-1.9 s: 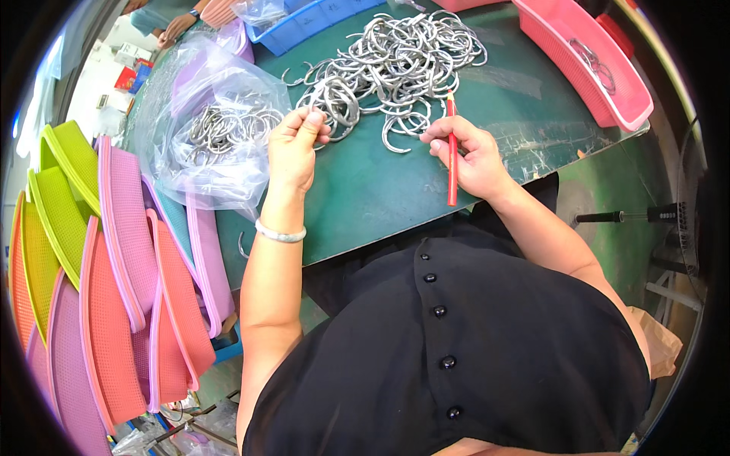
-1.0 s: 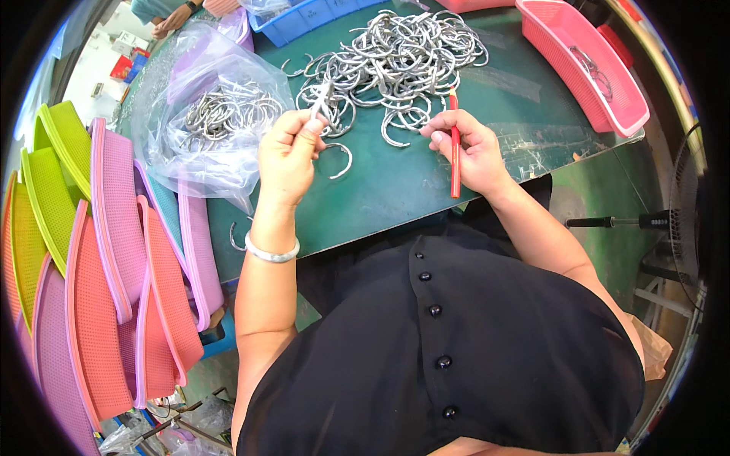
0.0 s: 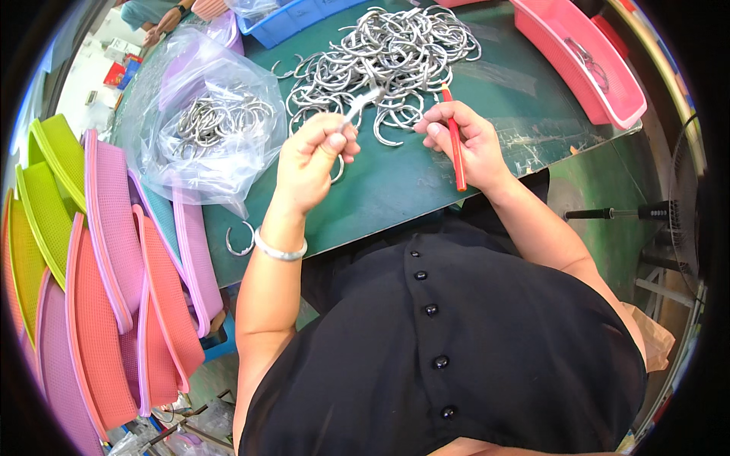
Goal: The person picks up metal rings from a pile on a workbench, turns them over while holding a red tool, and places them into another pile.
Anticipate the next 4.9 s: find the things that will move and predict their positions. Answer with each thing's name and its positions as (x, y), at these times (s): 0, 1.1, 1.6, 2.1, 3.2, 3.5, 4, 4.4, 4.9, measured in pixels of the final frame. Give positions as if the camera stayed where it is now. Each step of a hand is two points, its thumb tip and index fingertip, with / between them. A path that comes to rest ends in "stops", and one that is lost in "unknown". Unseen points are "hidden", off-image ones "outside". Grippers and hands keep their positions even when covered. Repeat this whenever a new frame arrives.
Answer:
red marking pencil: (454, 138) (446, 136) (430, 149) (440, 145) (439, 161) (450, 150) (446, 152) (429, 148) (425, 156)
open silver metal ring: (360, 107) (382, 158) (379, 158) (383, 160) (372, 163) (391, 167) (392, 163) (376, 156) (369, 168)
left hand: (341, 135)/(350, 135) (355, 174)/(352, 145) (363, 183)/(350, 151) (357, 181)/(341, 147) (348, 171)/(343, 150) (355, 189)/(367, 176) (363, 186)/(364, 174) (356, 182)/(354, 170) (343, 179)/(349, 174)
right hand: (433, 127)/(427, 119) (414, 138)/(408, 122) (410, 166)/(400, 124) (411, 161)/(411, 126) (412, 167)/(405, 141) (417, 153)/(416, 127) (417, 154)/(413, 133) (406, 163)/(399, 126) (406, 161)/(399, 139)

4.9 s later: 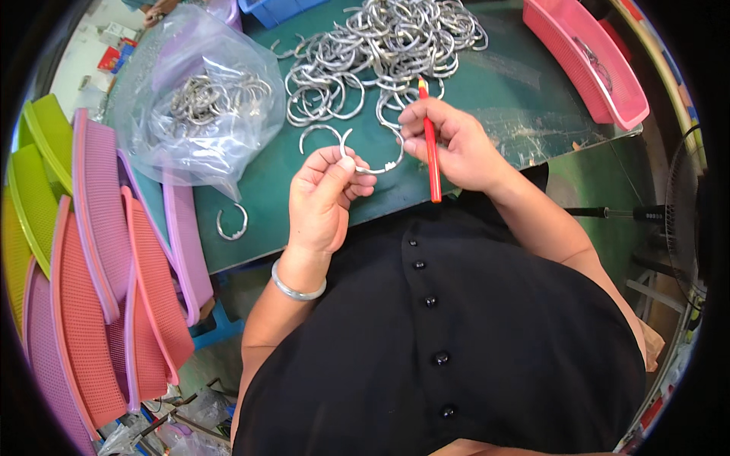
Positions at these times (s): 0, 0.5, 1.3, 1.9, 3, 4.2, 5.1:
red marking pencil: (430, 140) (436, 166) (421, 168) (432, 165) (442, 168) (430, 178) (441, 159)
open silver metal ring: (372, 149) (374, 171) (389, 178) (371, 165) (368, 166) (375, 170) (369, 161)
left hand: (345, 160)/(351, 155) (362, 180)/(362, 177) unknown
right hand: (410, 145)/(404, 122) (422, 166)/(421, 161) (408, 177)/(412, 163) (415, 167)/(414, 157) (421, 166)/(422, 158) (416, 180)/(415, 175) (412, 158)/(418, 144)

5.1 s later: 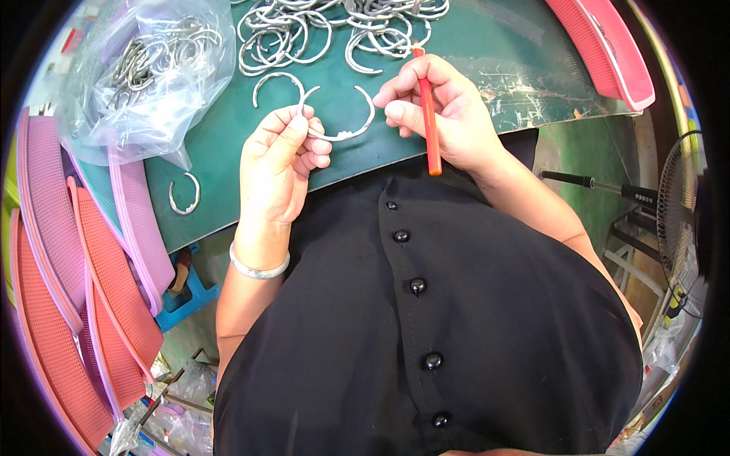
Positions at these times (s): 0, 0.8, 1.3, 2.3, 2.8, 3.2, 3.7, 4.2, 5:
red marking pencil: (428, 112) (447, 78) (440, 86) (446, 97) (445, 101) (446, 103) (438, 124) (434, 137) (429, 147)
open silver metal ring: (336, 113) (357, 60) (349, 64) (352, 68) (355, 67) (360, 66) (368, 68) (378, 70) (383, 80)
left hand: (298, 116)/(311, 110) (345, 95)/(339, 68) (363, 98)/(351, 63) (369, 109)/(348, 75) (358, 100)/(342, 67) (349, 98)/(335, 62) (355, 101)/(328, 53) (359, 105)/(331, 52) (362, 111)/(342, 52)
right hand: (390, 109)/(399, 93) (391, 67)/(405, 48) (389, 80)/(400, 59) (397, 84)/(409, 65) (397, 88)/(405, 71) (395, 87)/(407, 74) (391, 106)/(404, 98) (389, 119)/(401, 119) (398, 136)/(404, 134)

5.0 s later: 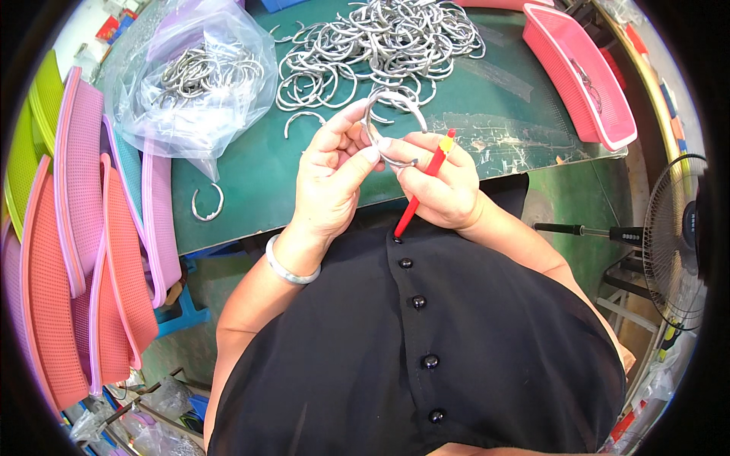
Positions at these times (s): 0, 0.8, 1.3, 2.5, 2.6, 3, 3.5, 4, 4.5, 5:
red marking pencil: (425, 184) (432, 148) (428, 149) (439, 119) (448, 119) (454, 117) (451, 119) (454, 125) (444, 128) (439, 137)
open silver metal ring: (395, 128) (136, 55) hidden hidden hidden hidden hidden hidden hidden hidden
open silver metal ring: (305, 128) (305, 128) (310, 129) (375, 108) (374, 101) (373, 100) (369, 102) (370, 103) (369, 105) (382, 131)
left hand: (377, 150)/(365, 103) (134, 60)/(123, 45) (331, 143)/(321, 137) (326, 105)/(321, 92) (339, 123)/(345, 118) (342, 125)/(355, 125) (331, 120)/(345, 126) (333, 119)/(345, 123) (330, 122)/(343, 114) (342, 134)/(341, 105)
right hand: (402, 174)/(406, 171) (414, 136)/(420, 135) (413, 139)/(417, 135) (399, 101)/(390, 83) (407, 93)/(397, 77) (414, 96)/(403, 90) (414, 103)/(399, 96) (405, 111)/(399, 104) (402, 115)/(401, 108) (413, 121)/(412, 111)

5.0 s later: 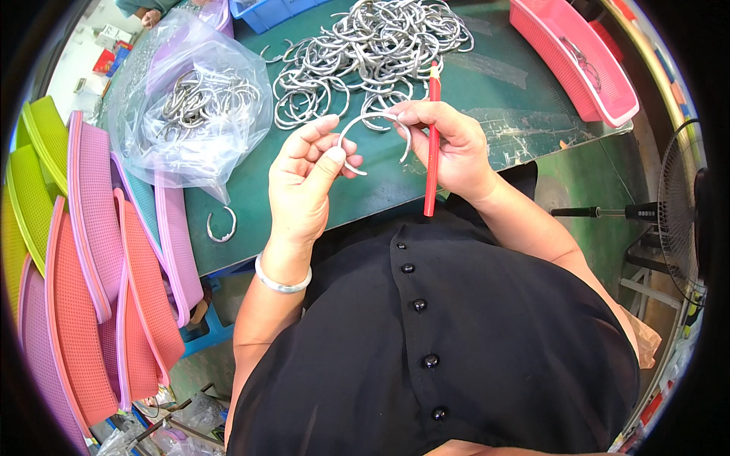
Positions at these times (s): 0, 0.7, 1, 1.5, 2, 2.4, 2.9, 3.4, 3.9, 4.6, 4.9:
red marking pencil: (433, 139) (433, 147) (417, 146) (419, 137) (429, 126) (438, 133) (432, 144) (430, 145) (428, 138) (439, 125) (439, 123)
open silver metal ring: (375, 141) (376, 146) (368, 155) (370, 144) (348, 120) hidden hidden hidden hidden hidden hidden
open silver metal ring: hidden hidden hidden hidden hidden hidden hidden (293, 83) (330, 94) (364, 133) (364, 136)
left hand: (337, 149)/(334, 120) (336, 147)/(342, 127) (349, 156)/(365, 138) (346, 155)/(359, 134) (321, 141)/(333, 132) (178, 112)/(162, 102) (349, 116)/(342, 107) (297, 89)/(300, 92) (326, 116)/(332, 113) (329, 152)/(345, 141) (331, 153)/(347, 148)
right hand: (406, 127)/(403, 118) (403, 133)/(397, 122) (390, 136)/(383, 120) (385, 124)/(382, 113) (391, 117)/(386, 117) (409, 124)/(403, 116) (409, 135)/(404, 126) (408, 138)/(403, 129) (394, 131)/(390, 118) (397, 123)/(394, 106) (399, 121)/(395, 106)

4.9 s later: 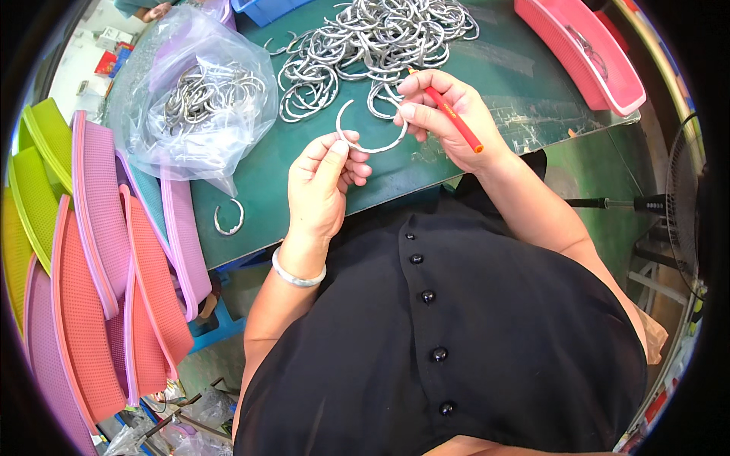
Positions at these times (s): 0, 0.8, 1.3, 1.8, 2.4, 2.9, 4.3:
red marking pencil: (447, 111) (439, 117) (440, 120) (442, 125) (443, 136) (414, 156) (434, 128)
open silver metal ring: (372, 124) (370, 127) (370, 128) (377, 129) (367, 133) (351, 141) (366, 132)
right hand: (406, 109)/(402, 94) (402, 112)/(396, 100) (403, 114)/(395, 101) (409, 119)/(401, 102) (408, 130)/(406, 119) (381, 155)/(374, 140) (403, 126)/(399, 112)

